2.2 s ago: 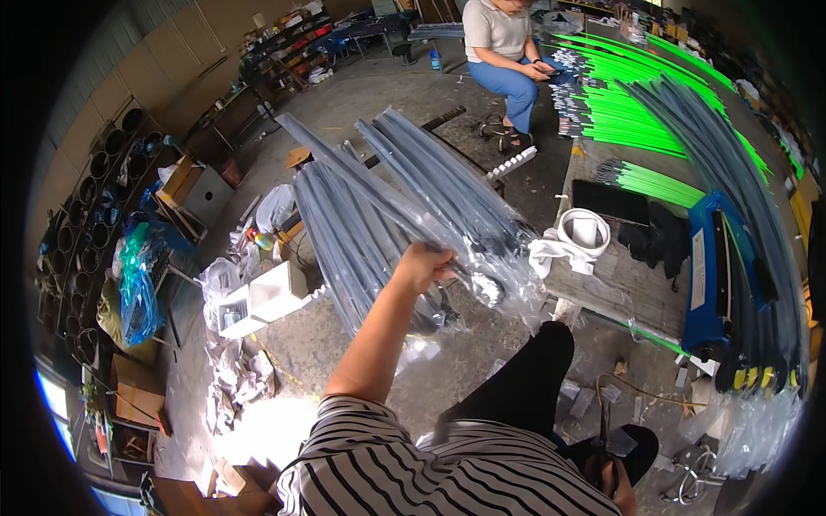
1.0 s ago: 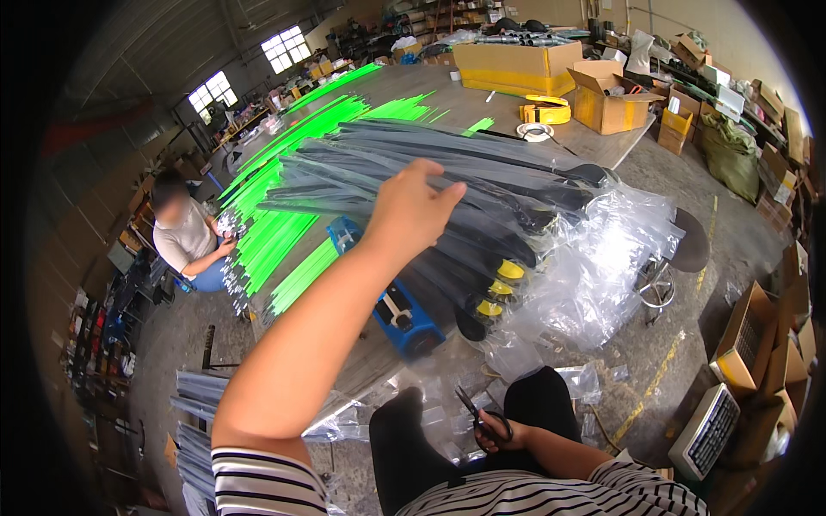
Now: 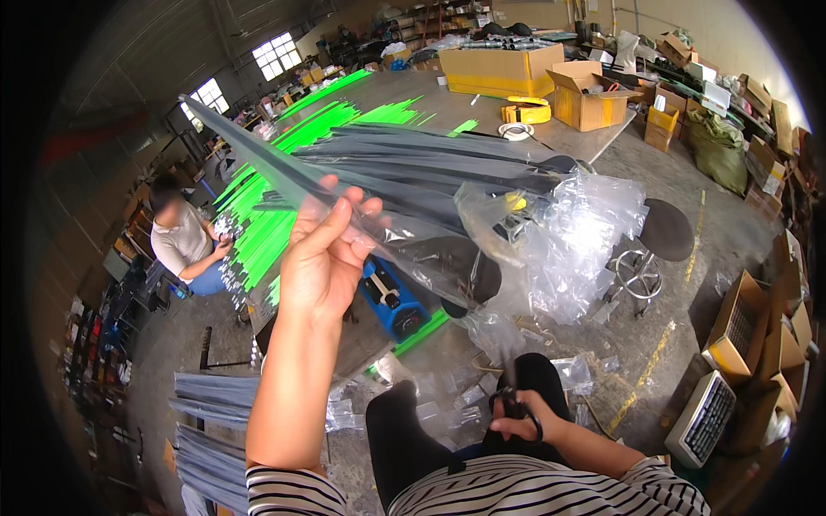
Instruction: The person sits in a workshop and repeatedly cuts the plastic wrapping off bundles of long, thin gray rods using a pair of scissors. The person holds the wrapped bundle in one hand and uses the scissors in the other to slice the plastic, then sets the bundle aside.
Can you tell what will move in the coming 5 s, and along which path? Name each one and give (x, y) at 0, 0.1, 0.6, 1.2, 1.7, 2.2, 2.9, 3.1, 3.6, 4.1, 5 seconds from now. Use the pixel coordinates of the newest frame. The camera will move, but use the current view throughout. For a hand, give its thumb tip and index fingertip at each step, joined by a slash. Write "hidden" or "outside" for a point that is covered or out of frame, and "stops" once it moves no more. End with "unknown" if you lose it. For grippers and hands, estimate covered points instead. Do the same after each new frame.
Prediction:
black scissors: (514, 397) (570, 364) (536, 302) (549, 284) (528, 324) (456, 409) (450, 396) (451, 397) (450, 396) (453, 397) (441, 391)
plastic-wrapped gray rod bundle: (329, 206) (306, 237) (269, 422) (269, 427) (261, 428) (266, 428) (272, 433) (273, 433) (274, 435) (274, 437) (241, 450)
left hand: (339, 202)/(333, 179) (330, 245)/(314, 212) (291, 419)/(261, 420) (282, 426)/(261, 422) (274, 424)/(254, 422) (284, 422)/(261, 423) (293, 430)/(267, 430) (293, 430)/(267, 430) (294, 433)/(268, 432) (294, 436)/(268, 434) (282, 443)/(259, 442)
right hand: (492, 427)/(504, 424) (515, 408)/(540, 388) (471, 328)/(503, 328) (505, 304)/(526, 304) (518, 355)/(515, 359) (440, 438)/(459, 417) (434, 423)/(457, 411) (436, 419)/(464, 414) (434, 425)/(466, 412) (435, 414)/(468, 413) (441, 415)/(448, 412)

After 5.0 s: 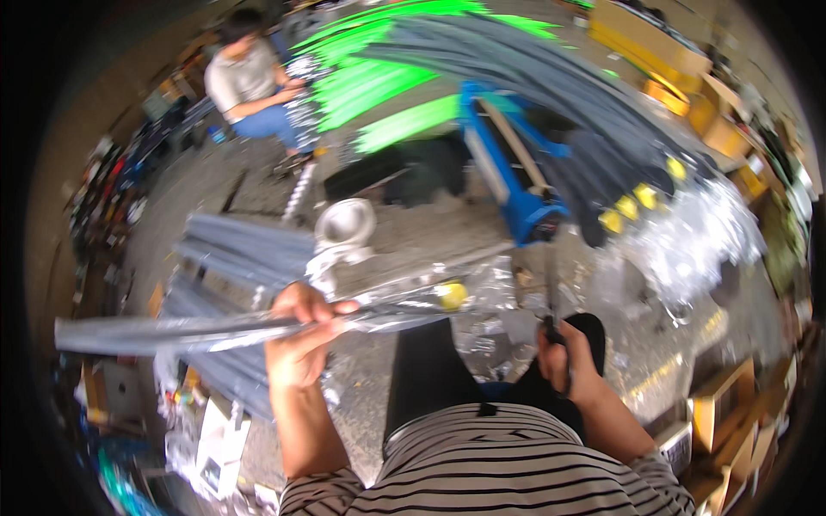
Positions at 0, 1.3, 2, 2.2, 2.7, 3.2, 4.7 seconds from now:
black scissors: (554, 320) (538, 342) (548, 346) (548, 347) (575, 359) (695, 299) (631, 319)
plastic-wrapped gray rod bundle: hidden hidden (578, 113) (588, 104) (694, 101) (423, 228) (324, 248)
left hand: (340, 328)/(305, 319) (270, 266)/(267, 259) (609, 134)/(598, 141) (614, 118)/(608, 121) (700, 108)/(698, 106) (381, 231)/(381, 212) (308, 254)/(305, 242)
right hand: (552, 348)/(542, 346) (545, 336)/(535, 364) (554, 339)/(544, 369) (553, 340)/(542, 368) (562, 372)/(562, 387) (650, 329)/(675, 326) (614, 350)/(610, 344)

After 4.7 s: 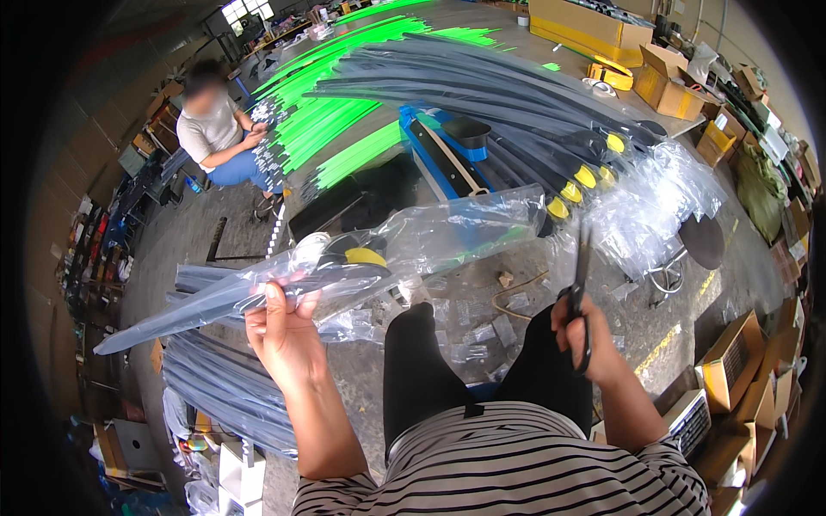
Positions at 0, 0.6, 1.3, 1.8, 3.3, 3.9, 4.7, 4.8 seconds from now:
black scissors: (577, 294) (500, 334) (501, 327) (503, 328) (512, 348) (515, 336) (507, 337) (506, 336)
plastic-wrapped gray rod bundle: (281, 284) (300, 290) (308, 291) (312, 292) (219, 330) (243, 393) hidden hidden
left hand: (269, 290)/(266, 281) (297, 298)/(296, 288) (308, 300)/(308, 290) (311, 302)/(309, 291) (264, 329)/(270, 329) (278, 414)/(264, 418) (583, 143)/(576, 126) (582, 127)/(569, 113)
right hand: (562, 327)/(564, 322) (485, 365)/(499, 345) (482, 356)/(507, 347) (487, 367)/(508, 347) (527, 354)/(525, 374) (523, 324)/(520, 353) (511, 331)/(507, 358) (511, 332)/(508, 359)

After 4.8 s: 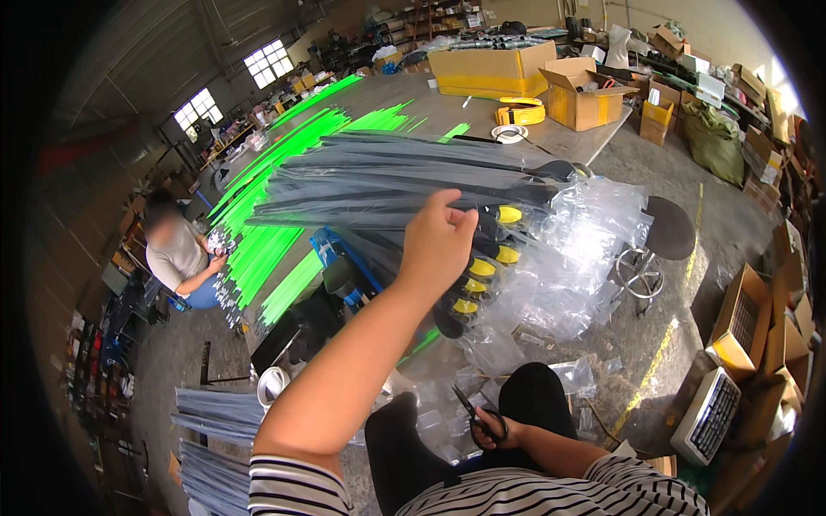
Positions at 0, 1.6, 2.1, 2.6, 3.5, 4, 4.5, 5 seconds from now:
black scissors: (478, 413) (447, 421) (431, 416) (437, 414) (440, 413) (444, 413) (485, 429) (497, 410)
plastic-wrapped gray rod bundle: hidden (256, 414) (261, 427) (266, 428) (266, 437) (269, 439) (219, 456) (259, 467)
left hand: (467, 217)/(455, 202) (246, 424)/(240, 418) (259, 434)/(252, 427) (260, 436)/(254, 429) (260, 447)/(250, 434) (266, 446)/(256, 438) (255, 441)/(256, 437) (293, 461)/(295, 463)
right hand: (480, 409)/(485, 433) (436, 449)/(443, 427) (418, 446)/(434, 429) (421, 446)/(453, 437) (420, 447)/(454, 434) (423, 444)/(455, 430) (488, 435)/(498, 449) (502, 399)/(512, 425)

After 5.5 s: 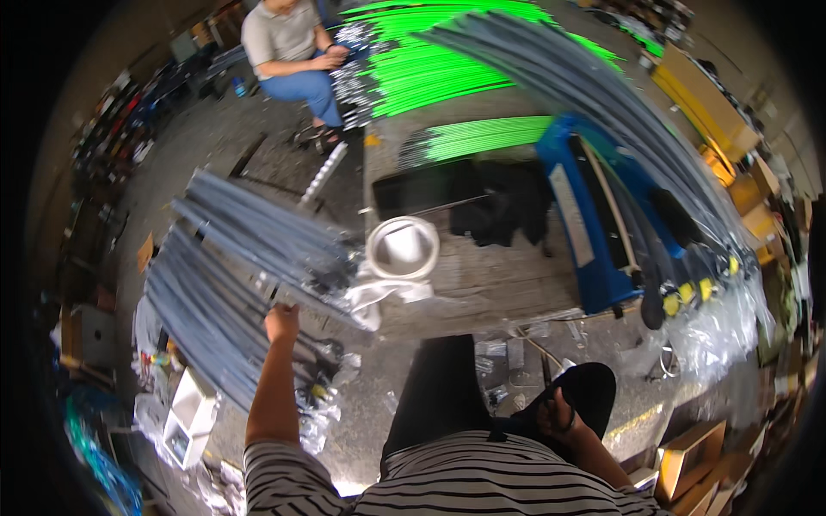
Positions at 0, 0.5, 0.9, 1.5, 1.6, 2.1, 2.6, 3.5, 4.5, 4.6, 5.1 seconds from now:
black scissors: (552, 393) (550, 390) (566, 402) (568, 396) (568, 397) (568, 398) (571, 401) (737, 403) (612, 409) stops
plastic-wrapped gray rod bundle: hidden hidden hidden (651, 166) (648, 162) (679, 212) (691, 217) (644, 336) (464, 334) stops
left hand: (299, 306)/(289, 309) (618, 336)/(635, 323) (665, 202)/(656, 206) (668, 194)/(666, 189) (670, 184)/(668, 187) (697, 229)/(686, 227) (711, 255)/(711, 252) (685, 323)/(666, 271) (522, 332)/(499, 299) (521, 338)/(496, 300) (518, 342)/(490, 301)

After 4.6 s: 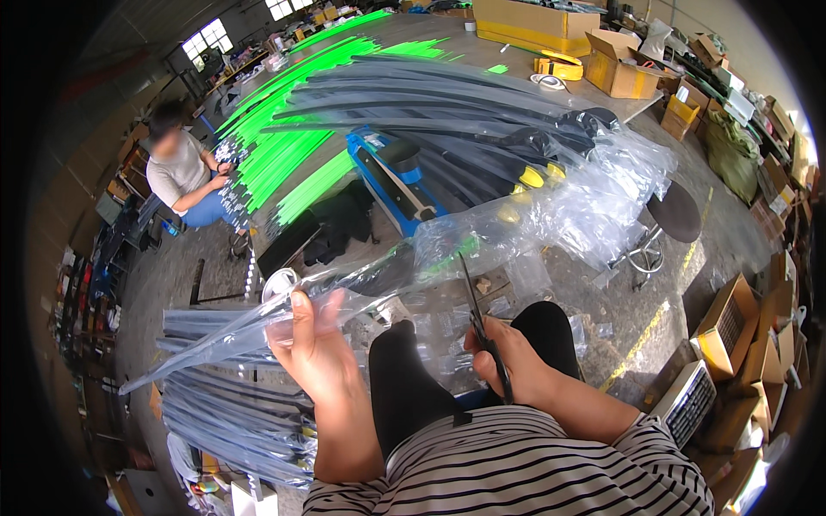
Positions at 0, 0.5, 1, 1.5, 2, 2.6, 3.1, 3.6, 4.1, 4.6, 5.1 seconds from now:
black scissors: (480, 330) (483, 327) (488, 325) (487, 323) (486, 318) (490, 356) (481, 350) (475, 346) (486, 346) (493, 343) (495, 346)
plastic-wrapped gray rod bundle: (290, 316) (289, 318) (290, 323) (289, 327) (281, 334) (225, 387) (247, 390) hidden hidden hidden hidden
plastic-wrapped gray rod bundle: hidden hidden hidden hidden hidden hidden hidden hidden (424, 123) (427, 124) (469, 84)
left hand: (298, 298)/(281, 285) (297, 301)/(280, 286) (298, 307)/(286, 295) (294, 311)/(297, 308) (297, 315)/(296, 309) (280, 382)/(282, 386) (294, 380)/(298, 388) (202, 310)/(207, 317) (479, 123)/(460, 121) (439, 124)/(437, 132) (479, 77)/(478, 80)
right hand: (467, 362)/(477, 345) (465, 359)/(491, 356) (468, 364)/(495, 344) (467, 359)/(494, 348) (470, 343)/(486, 340) (498, 344)/(503, 377) (488, 336)/(489, 368) (477, 340)/(476, 369) (487, 341)/(488, 371) (494, 341)/(494, 369) (491, 344)/(499, 373)

